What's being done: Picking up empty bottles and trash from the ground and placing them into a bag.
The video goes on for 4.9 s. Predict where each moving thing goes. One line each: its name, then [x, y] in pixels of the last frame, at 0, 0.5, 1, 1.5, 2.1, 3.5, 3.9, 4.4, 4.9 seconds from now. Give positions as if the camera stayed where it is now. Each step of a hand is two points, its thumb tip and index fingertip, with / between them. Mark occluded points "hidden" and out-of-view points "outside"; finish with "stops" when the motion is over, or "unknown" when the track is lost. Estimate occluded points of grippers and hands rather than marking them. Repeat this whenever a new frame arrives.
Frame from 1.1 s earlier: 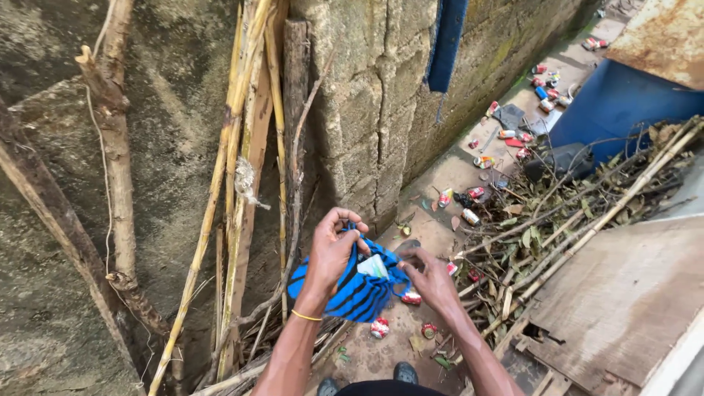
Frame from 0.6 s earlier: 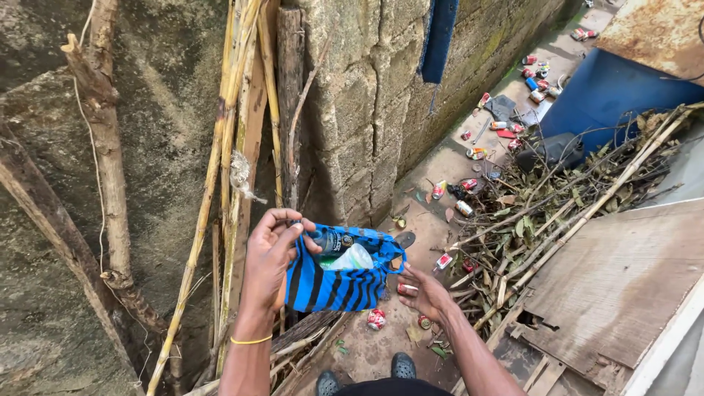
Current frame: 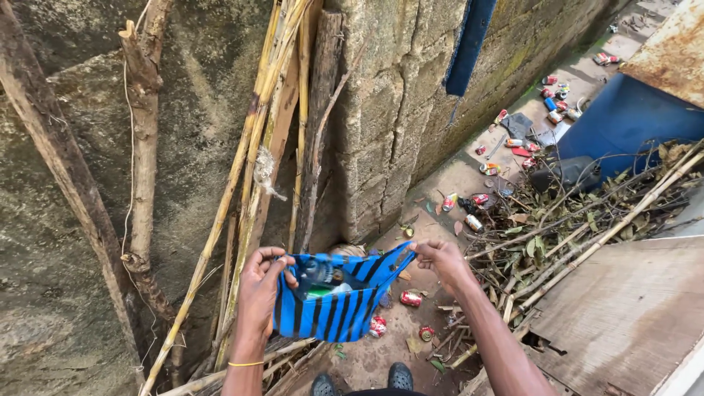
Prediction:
blue and black striped plastic bag: [333, 297] [364, 277] [373, 276] [355, 281] [327, 314] outside outside outside outside
left hand: [286, 258]/[284, 252] [313, 261]/[310, 256] [326, 258]/[329, 250] [308, 264]/[309, 253] [264, 310]/[268, 296] outside outside outside outside
right hand: [416, 246]/[414, 248] [431, 231]/[430, 231] [437, 220]/[434, 219] [423, 237]/[419, 235] [392, 249]/[389, 248] outside outside outside outside

